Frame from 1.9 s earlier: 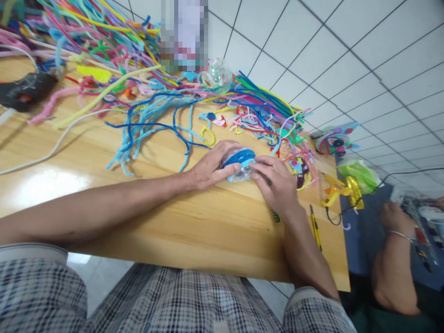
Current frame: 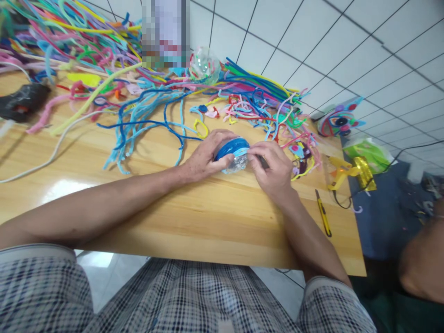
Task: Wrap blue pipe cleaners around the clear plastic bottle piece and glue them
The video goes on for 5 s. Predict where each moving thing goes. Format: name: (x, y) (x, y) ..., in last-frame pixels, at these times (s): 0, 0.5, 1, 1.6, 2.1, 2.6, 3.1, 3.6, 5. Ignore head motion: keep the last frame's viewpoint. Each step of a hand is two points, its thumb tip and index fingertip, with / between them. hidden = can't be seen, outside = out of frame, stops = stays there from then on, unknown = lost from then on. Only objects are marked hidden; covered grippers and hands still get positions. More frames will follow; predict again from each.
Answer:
left hand: (234, 158)/(237, 138) (232, 155)/(236, 137) (232, 156)/(235, 137) (232, 149)/(232, 142) (231, 145)/(232, 144) (233, 152)/(231, 140) (231, 146)/(229, 136) (229, 151)/(230, 136) (233, 154)/(234, 134)
right hand: (250, 155)/(244, 154) (250, 156)/(240, 152) (248, 158)/(238, 152) (241, 165)/(231, 157) (240, 165)/(230, 156) (241, 164)/(231, 153) (241, 162)/(234, 147) (238, 162)/(237, 147) (245, 160)/(235, 149)

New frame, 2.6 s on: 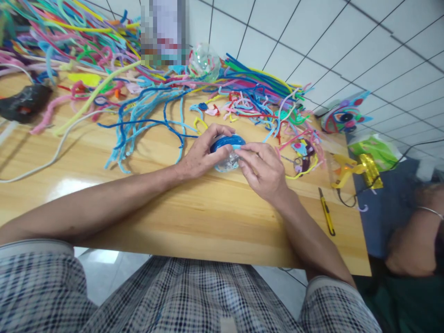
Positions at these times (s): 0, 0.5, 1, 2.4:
right hand: (242, 162)/(231, 151) (242, 160)/(235, 145) (238, 160)/(237, 144) (246, 158)/(235, 147)

